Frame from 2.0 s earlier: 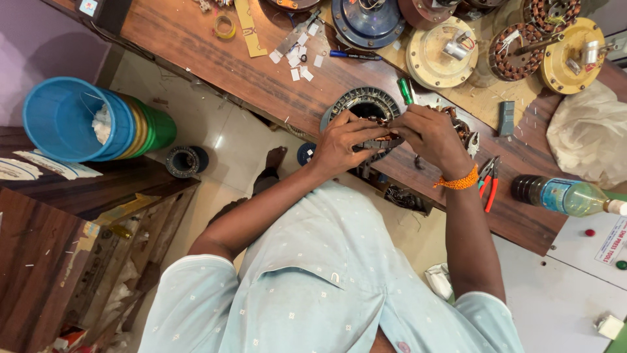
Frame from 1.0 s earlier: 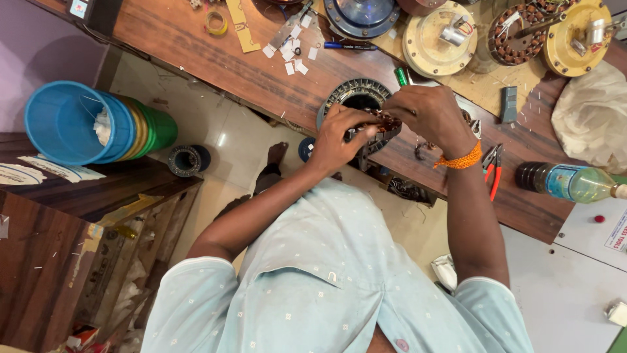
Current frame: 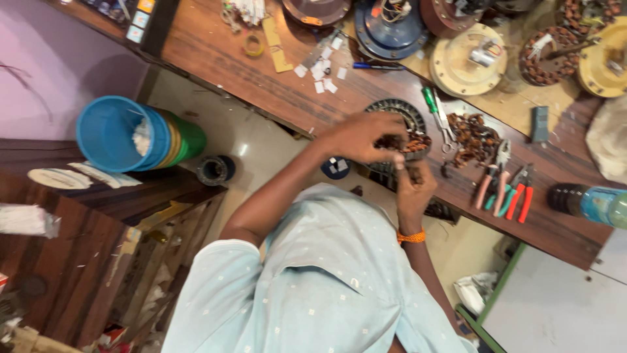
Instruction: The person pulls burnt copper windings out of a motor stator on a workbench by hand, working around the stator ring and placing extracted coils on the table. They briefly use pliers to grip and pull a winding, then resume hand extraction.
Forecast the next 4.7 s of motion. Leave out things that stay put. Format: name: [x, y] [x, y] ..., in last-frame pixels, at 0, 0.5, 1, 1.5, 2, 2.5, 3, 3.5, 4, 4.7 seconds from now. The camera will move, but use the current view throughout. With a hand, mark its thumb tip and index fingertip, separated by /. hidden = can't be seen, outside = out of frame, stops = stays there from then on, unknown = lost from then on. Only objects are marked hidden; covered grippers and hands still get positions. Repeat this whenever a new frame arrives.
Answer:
motor stator with copper windings and shaft: [404, 147] [406, 147] [403, 135] [400, 136] [391, 138] [394, 132] [396, 136] [386, 134] [385, 132] [391, 136]
left hand: [396, 161]/[399, 142] [402, 160]/[414, 140] [402, 147]/[419, 128] [392, 145]/[405, 130] [389, 148]/[398, 131] [399, 135]/[400, 105] [382, 125]/[387, 124] [380, 129]/[383, 125] [381, 148]/[391, 127] [390, 150]/[398, 129]
right hand: [400, 162]/[402, 167] [405, 160]/[403, 152] [406, 155]/[406, 157] [416, 167]/[416, 167] [414, 133]/[417, 132] [408, 117]/[416, 114] [391, 148]/[398, 144] [373, 155]/[374, 157] [402, 155]/[403, 150] [408, 133]/[413, 133]

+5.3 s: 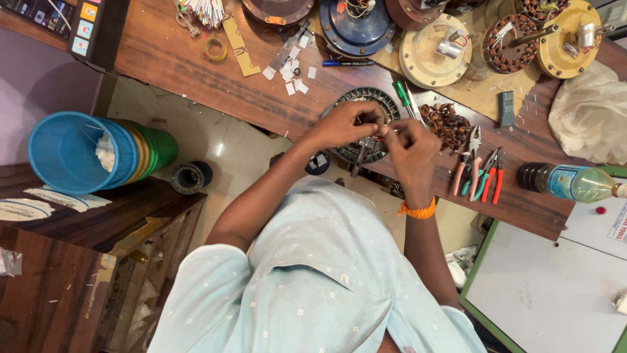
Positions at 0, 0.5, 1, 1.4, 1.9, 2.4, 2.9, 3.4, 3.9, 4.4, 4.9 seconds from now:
motor stator with copper windings and shaft: [370, 135] [368, 140] [368, 140] [365, 140] [369, 143] [365, 146] [363, 148] [365, 139] [367, 151] [362, 153] [359, 145]
left hand: [379, 128]/[381, 124] [358, 138]/[362, 130] [365, 153]/[363, 133] [379, 141]/[365, 126] [363, 133]/[366, 133] [358, 154]/[356, 138] [360, 160]/[360, 141] [378, 138]/[370, 120] [358, 152]/[365, 144] [347, 154]/[352, 145] [350, 157]/[361, 141]
right hand: [385, 126]/[390, 127] [354, 158]/[358, 163] [389, 157]/[393, 154] [387, 129]/[392, 126] [372, 147]/[380, 143] [357, 162]/[361, 169] [382, 157]/[386, 155] [383, 127]/[389, 122] [359, 164]/[371, 172] [351, 170]/[356, 172] [362, 160]/[364, 159]

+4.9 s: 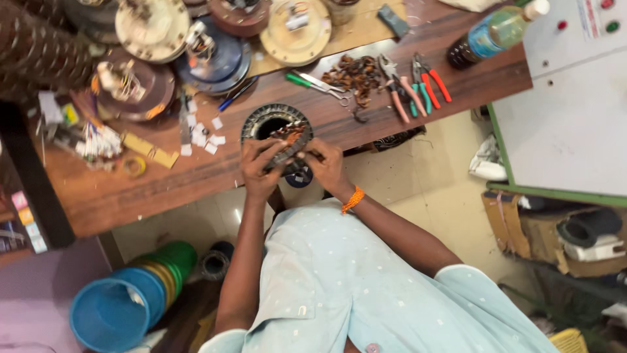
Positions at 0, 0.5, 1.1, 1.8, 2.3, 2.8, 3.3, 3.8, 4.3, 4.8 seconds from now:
motor stator with copper windings and shaft: [286, 145] [293, 126] [306, 119] [306, 119] [306, 119] [306, 119] [306, 119] [306, 119] [301, 121] [305, 124]
pink-handled pliers: [399, 85] [399, 85] [399, 85] [399, 85] [399, 85] [419, 82] [437, 126] [382, 142] [463, 92] [453, 102]
left hand: [289, 159]/[283, 142] [295, 141]/[283, 114] [367, 176]/[369, 170] [368, 169]/[367, 163] [360, 173]/[357, 167] [327, 185]/[325, 178] [415, 163]/[422, 124] [361, 152]/[355, 133] [285, 146]/[268, 123] [295, 145]/[289, 131]
right hand: [302, 152]/[303, 151] [370, 148]/[370, 151] [393, 190]/[392, 196] [399, 187]/[394, 193] [460, 102]/[460, 106] [435, 84]/[445, 68] [481, 130]/[483, 114] [404, 175]/[388, 114] [502, 76]/[496, 47] [495, 101]/[481, 82]

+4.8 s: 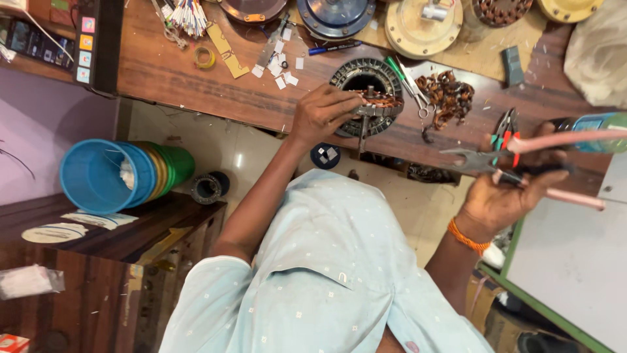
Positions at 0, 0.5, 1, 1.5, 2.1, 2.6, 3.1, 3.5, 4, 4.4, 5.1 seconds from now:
pink-handled pliers: [514, 163] [439, 116] [392, 120] [343, 113] [313, 109] [341, 115] [341, 114] [305, 129] [308, 132] [348, 140] [408, 151]
left hand: [354, 116]/[359, 99] [335, 121]/[345, 107] [318, 119]/[339, 117] [293, 114]/[318, 118] [261, 108]/[301, 121] [258, 104]/[298, 122] [244, 75]/[302, 99] [304, 189]/[305, 91] [335, 182]/[335, 96] [350, 177]/[346, 106] [370, 203]/[377, 112]
right hand: [560, 182]/[559, 158] [478, 119]/[471, 99] [423, 123]/[430, 102] [378, 123]/[394, 103] [349, 128]/[364, 114] [364, 142]/[390, 112] [364, 132]/[397, 103] [333, 135]/[371, 120] [362, 146]/[380, 130] [381, 147]/[379, 140] [357, 143]/[387, 104]

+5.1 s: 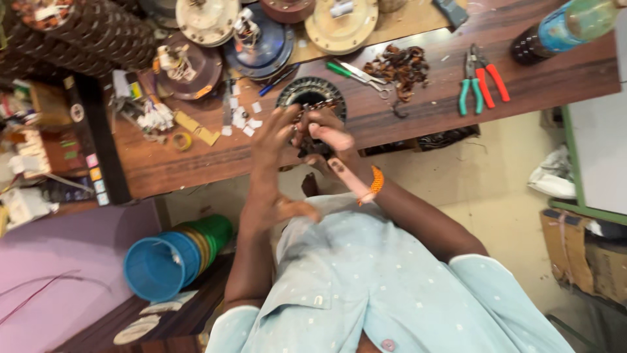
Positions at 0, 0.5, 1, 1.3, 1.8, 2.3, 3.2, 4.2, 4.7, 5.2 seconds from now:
motor stator with copper windings and shaft: [313, 116] [313, 116] [313, 116] [327, 110] [328, 112] [333, 109] [328, 113] [332, 113] [330, 102] [332, 115]
pink-handled pliers: [328, 152] [498, 49] [504, 48] stops
left hand: [323, 211]/[289, 131] [312, 161]/[306, 143] [316, 145]/[311, 130] [317, 138]/[311, 122] [337, 122]/[327, 102] [332, 123]/[322, 105] [309, 114]/[314, 107] [330, 126]/[315, 107] [328, 99]/[314, 91] [310, 117]/[312, 110]
right hand: [304, 158]/[310, 114] [477, 55]/[498, 23] [449, 52]/[449, 45] [346, 130]/[344, 118] [363, 128]/[363, 134] [337, 91]/[341, 90] [321, 121]/[328, 119] [336, 106]/[337, 101] [329, 87]/[334, 81] [324, 127]/[330, 123]

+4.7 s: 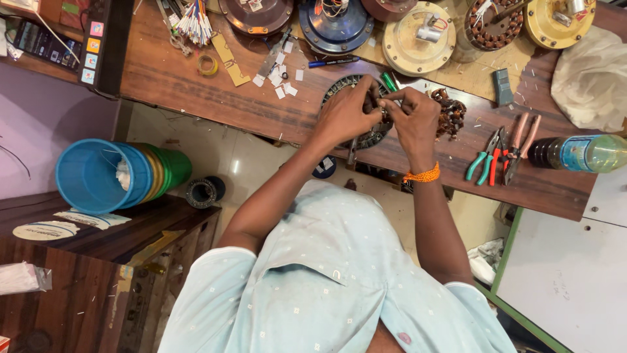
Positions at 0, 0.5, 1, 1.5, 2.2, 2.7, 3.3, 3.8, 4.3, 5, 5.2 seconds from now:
motor stator with copper windings and shaft: [364, 113] [361, 123] [363, 124] [365, 125] [363, 125] [365, 124] [366, 126] [367, 114] [366, 125] stops
left hand: [378, 112]/[369, 98] [357, 120]/[360, 114] [364, 139]/[363, 115] [367, 138]/[364, 116] [363, 121]/[366, 115] [368, 139]/[369, 115] [367, 139]/[373, 117] [379, 119]/[369, 83] [361, 124]/[364, 116] [374, 140]/[372, 119] [372, 139]/[371, 118]
right hand: [383, 101]/[390, 99] [364, 135]/[371, 134] [382, 146]/[383, 144] [384, 115]/[388, 113] [370, 127]/[378, 126] [365, 147]/[368, 142] [385, 129]/[388, 125] [387, 95]/[390, 91] [369, 137]/[377, 134] [397, 141]/[401, 138] [391, 128]/[394, 124]

